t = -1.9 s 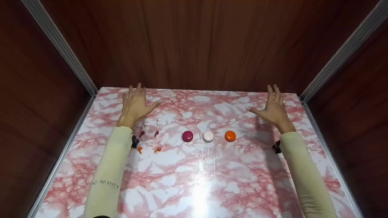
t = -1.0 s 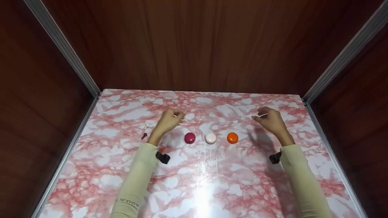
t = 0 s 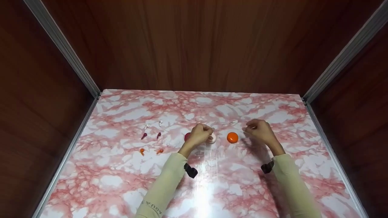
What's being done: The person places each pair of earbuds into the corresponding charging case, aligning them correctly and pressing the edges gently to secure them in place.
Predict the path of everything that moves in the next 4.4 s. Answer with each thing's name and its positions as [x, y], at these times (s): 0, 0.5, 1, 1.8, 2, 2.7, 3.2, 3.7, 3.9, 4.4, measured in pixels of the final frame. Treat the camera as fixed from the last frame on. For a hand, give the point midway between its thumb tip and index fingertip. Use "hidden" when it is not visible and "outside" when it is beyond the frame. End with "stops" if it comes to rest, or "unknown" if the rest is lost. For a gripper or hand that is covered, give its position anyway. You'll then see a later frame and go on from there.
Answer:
orange charging case: [232, 137] [232, 137] [232, 137] [232, 137] [231, 138] [229, 136] [224, 138] [220, 139] stops
left hand: [217, 128] [226, 133] [230, 135] [231, 138] [232, 138] [228, 133] [224, 134] [222, 135] stops
right hand: [248, 125] [243, 130] [240, 132] [238, 132] [238, 133] [236, 133] [232, 134] [227, 138] [224, 139] [222, 139]

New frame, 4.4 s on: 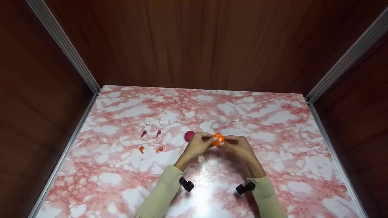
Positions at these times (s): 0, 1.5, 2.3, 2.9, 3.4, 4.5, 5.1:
left hand: [221, 136] [216, 137] [214, 135] [199, 134] [187, 133] [158, 136] [147, 140]

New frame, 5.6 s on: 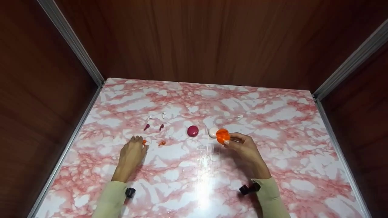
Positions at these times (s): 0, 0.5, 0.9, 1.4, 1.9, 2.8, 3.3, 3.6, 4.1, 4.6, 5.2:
orange earbud: [144, 142] [145, 142] [145, 141] [147, 141] [151, 138] [166, 134] [178, 132] [184, 131] [198, 128] [211, 130] [214, 132]
left hand: [148, 140] [149, 140] [150, 139] [151, 139] [156, 136] [169, 133] [181, 131] [189, 130] [202, 127] [214, 129] [218, 131]

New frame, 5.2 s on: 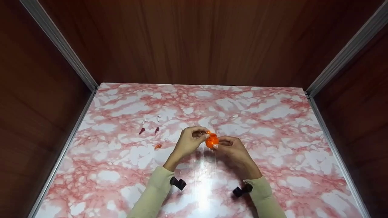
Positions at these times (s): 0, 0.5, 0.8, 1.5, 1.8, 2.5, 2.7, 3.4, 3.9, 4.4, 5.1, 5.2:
left hand: [213, 132] [213, 133] [213, 134] [213, 133] [214, 135] [216, 137] [215, 134] [213, 135] [206, 133] [189, 132] [167, 135] [165, 137]

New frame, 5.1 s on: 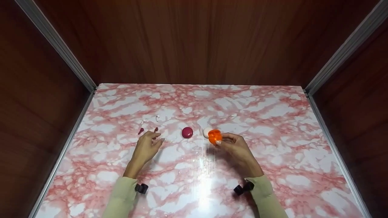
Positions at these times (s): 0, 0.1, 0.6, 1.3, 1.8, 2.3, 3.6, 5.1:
orange earbud: [157, 146] [157, 146] [157, 146] [159, 146] [161, 142] [169, 139] hidden hidden
left hand: [166, 135] [164, 137] [161, 143] [165, 144] [166, 141] [174, 136] [210, 129] [219, 131]

